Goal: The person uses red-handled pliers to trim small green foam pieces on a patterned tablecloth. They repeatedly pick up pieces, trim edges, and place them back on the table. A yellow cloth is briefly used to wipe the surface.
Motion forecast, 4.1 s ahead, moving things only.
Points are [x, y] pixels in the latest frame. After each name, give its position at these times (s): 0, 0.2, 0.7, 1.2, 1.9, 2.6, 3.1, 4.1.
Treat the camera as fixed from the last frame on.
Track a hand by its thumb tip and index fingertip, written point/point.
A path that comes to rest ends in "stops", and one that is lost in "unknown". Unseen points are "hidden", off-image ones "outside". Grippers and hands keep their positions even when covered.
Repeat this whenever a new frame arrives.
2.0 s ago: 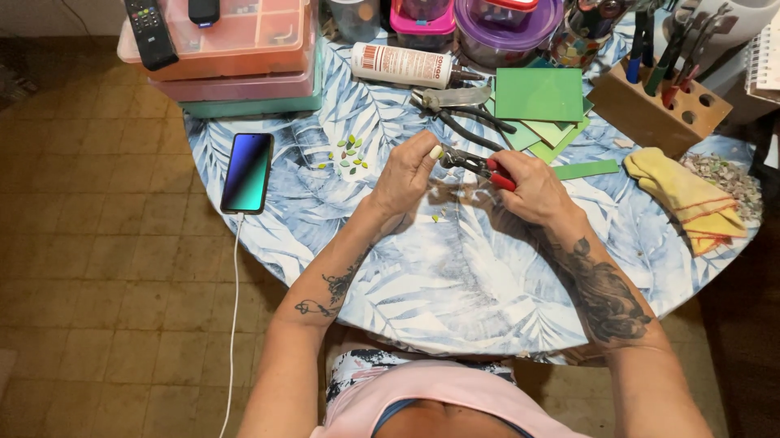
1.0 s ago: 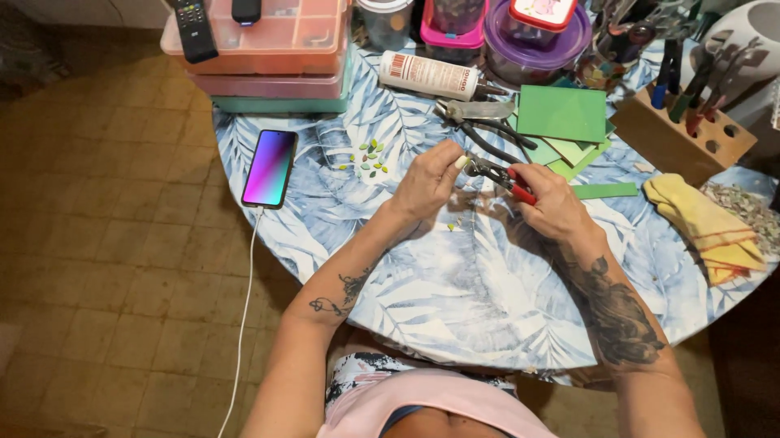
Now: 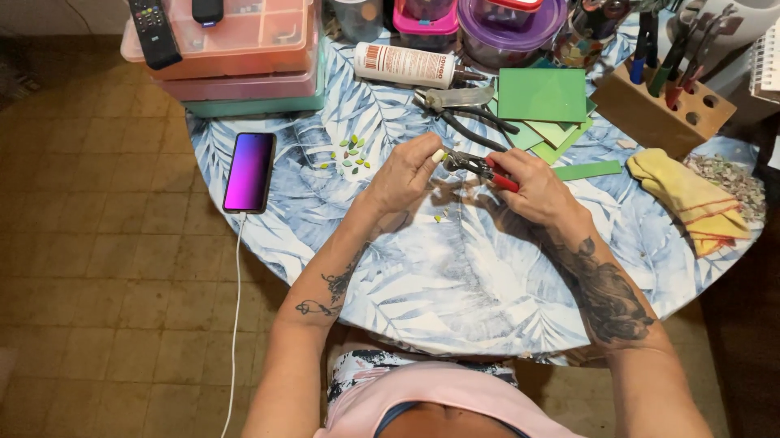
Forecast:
red-handled pliers: [479, 167] [481, 167] [479, 167] [479, 167] [490, 148] [512, 151] [509, 153] [599, 230]
small yellow-green leaf-shaped piece: [445, 157] [446, 157] [445, 158] [445, 158] [444, 147] [475, 165] [473, 168] hidden
left hand: [441, 152]/[439, 165] [442, 153]/[439, 165] [441, 151]/[440, 164] [441, 155]/[438, 166] [439, 143]/[441, 161] [463, 169]/[473, 173] [464, 169]/[473, 175] [398, 179]/[364, 193]
right hand: [500, 190]/[488, 161] [499, 190]/[488, 162] [502, 190]/[488, 164] [500, 191]/[488, 161] [499, 176]/[495, 149] [484, 179]/[490, 152] [483, 181]/[486, 153] [563, 253]/[549, 232]

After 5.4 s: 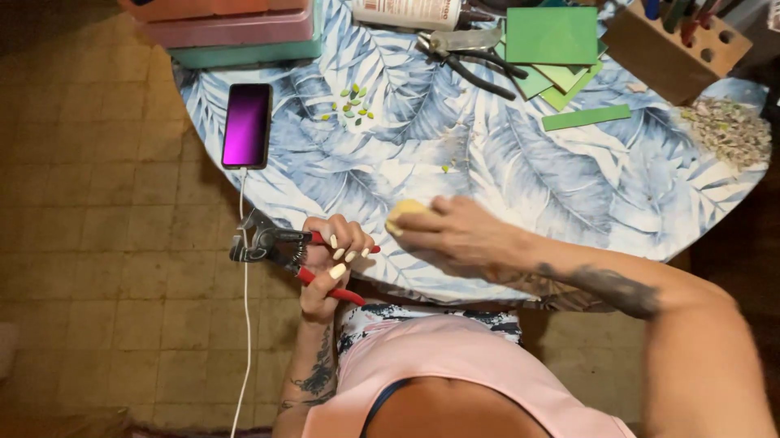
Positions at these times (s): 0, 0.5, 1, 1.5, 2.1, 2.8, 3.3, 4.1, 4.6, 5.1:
red-handled pliers: [296, 255] [319, 242] [350, 228] [254, 270] [332, 208] [407, 197] [425, 192] [460, 201] [457, 198] [500, 207]
yellow cloth: [412, 219] [452, 141] [462, 123] [467, 164] [456, 135] [612, 143] [585, 165] [707, 160] stops
left hand: [340, 273]/[330, 245] [354, 264]/[348, 238] [382, 253]/[379, 228] [298, 309]/[301, 278] [353, 242]/[347, 220] [402, 224]/[399, 190] [430, 214]/[415, 183] [450, 224]/[447, 190] [445, 223]/[444, 190] [534, 236]/[503, 179]
right hand: [410, 247]/[402, 245] [432, 153]/[442, 141] [443, 118]/[467, 98] [456, 164]/[451, 146] [442, 151]/[438, 123] [610, 153]/[599, 130] [608, 165]/[583, 156] [652, 93]/[652, 93] [639, 85]/[648, 73] [470, 252]/[507, 160]

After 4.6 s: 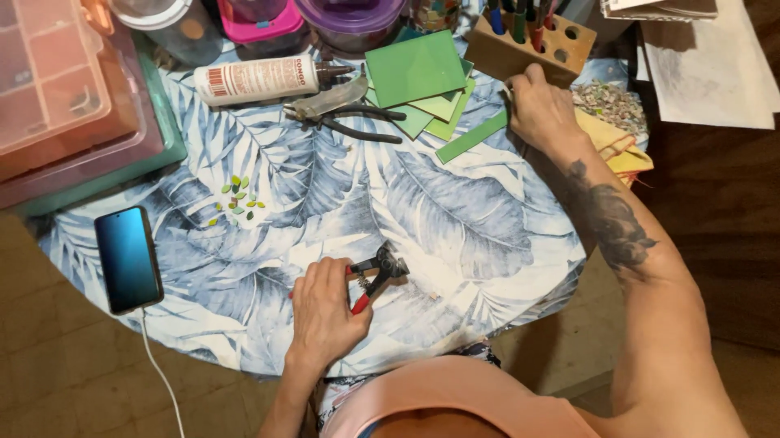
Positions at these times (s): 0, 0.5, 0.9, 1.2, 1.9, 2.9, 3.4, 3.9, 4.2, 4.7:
red-handled pliers: [367, 275] [402, 291] [507, 227] [543, 201] [507, 206] [461, 202] [389, 221] [393, 222] [394, 226] [396, 229]
long green strip: [473, 137] [473, 137] [473, 137] [484, 131] [326, 222] [265, 242] [287, 253] [289, 254] [289, 258] [287, 261]
left hand: [363, 306]/[351, 273] [437, 331]/[391, 273] [418, 256]/[414, 230] [485, 136]/[484, 133] [320, 251]/[321, 218] [252, 246]/[234, 223] [285, 254]/[255, 246] [285, 255]/[260, 246] [287, 260]/[261, 252] [288, 262]/[262, 253]
right hand: [507, 100]/[512, 84] [394, 337]/[400, 229] [484, 240]/[498, 198] [507, 223]/[514, 194] [487, 224]/[491, 192] [450, 227]/[446, 212] [414, 241]/[400, 211] [420, 244]/[404, 214] stops

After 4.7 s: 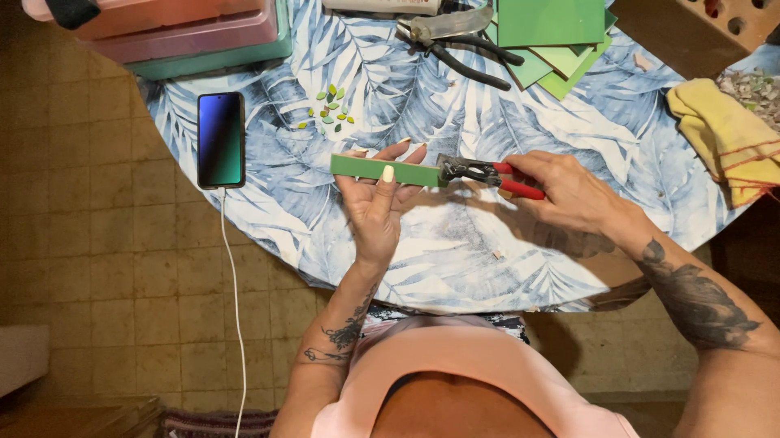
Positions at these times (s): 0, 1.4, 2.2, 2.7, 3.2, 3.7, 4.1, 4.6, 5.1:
red-handled pliers: [490, 174] [617, 154] [588, 92] [525, 79] [504, 112] [498, 123] [499, 126] [497, 126] [486, 127]
long green strip: [386, 170] [530, 73] [489, 30] stops
left hand: [387, 171]/[364, 156] [546, 102]/[530, 126] [460, 67]/[468, 37] [444, 121]/[447, 98] [429, 116]/[429, 99] [442, 122]/[444, 108] [443, 122]/[445, 108] [427, 111]/[444, 96] [408, 111]/[445, 97]
right hand: [516, 200]/[503, 165] [586, 187]/[568, 190] [562, 128]/[547, 139] [509, 110]/[510, 120] [512, 138]/[513, 112] [515, 152]/[513, 118] [515, 155]/[512, 120] [517, 158]/[511, 127] [505, 150]/[505, 129]

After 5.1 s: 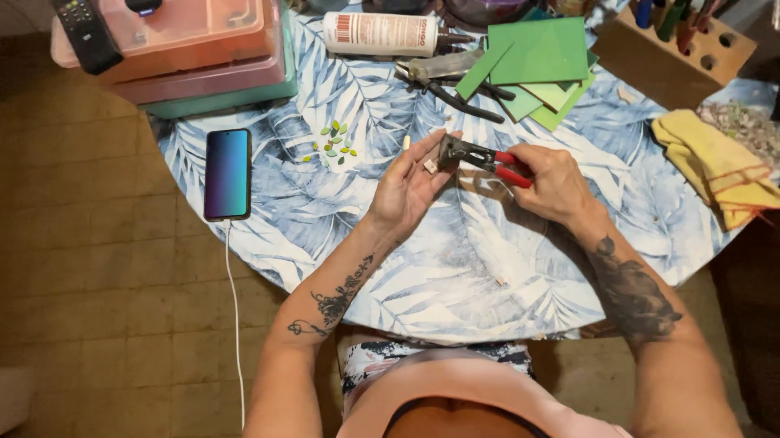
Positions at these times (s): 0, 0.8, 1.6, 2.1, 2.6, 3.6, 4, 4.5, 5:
red-handled pliers: [485, 159] [510, 143] [508, 150] [489, 162] [483, 166] [485, 172] stops
small green piece: [454, 164] [469, 183] [450, 160] [434, 149] [435, 152] [438, 157] [438, 157] [438, 164] [435, 166]
small beige-backed offcut: [430, 165] [446, 218] stops
left hand: [411, 145]/[445, 132] [464, 190]/[476, 176] [440, 163]/[439, 146] [427, 148]/[429, 140] [429, 149]/[429, 141] [430, 152]/[432, 144] [430, 151]/[430, 145] [430, 157]/[433, 159] [428, 162]/[430, 175]
right hand: [504, 182]/[503, 161] [506, 178]/[507, 154] [503, 172]/[502, 157] [505, 184]/[501, 157] [502, 192]/[498, 159] [502, 198]/[493, 161] [502, 200]/[494, 161] stops

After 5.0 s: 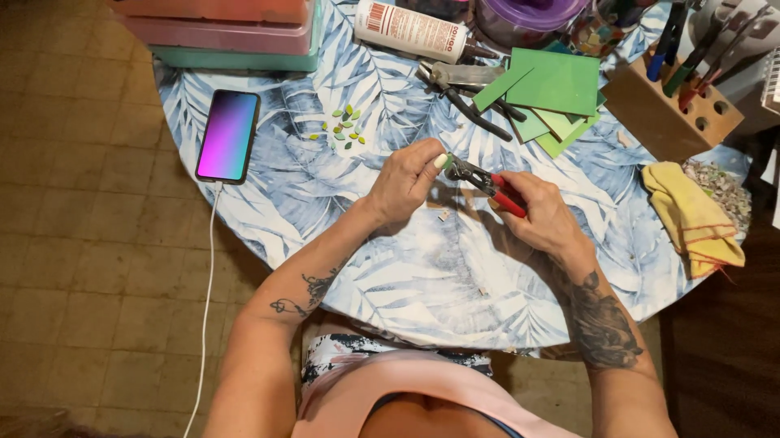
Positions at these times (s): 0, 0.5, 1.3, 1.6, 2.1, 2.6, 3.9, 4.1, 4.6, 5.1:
left hand: [442, 156]/[440, 170] [439, 163]/[440, 178] [439, 171]/[445, 177] [440, 172]/[448, 176] [447, 170]/[447, 176] [447, 165]/[443, 179] [439, 162]/[437, 179] stops

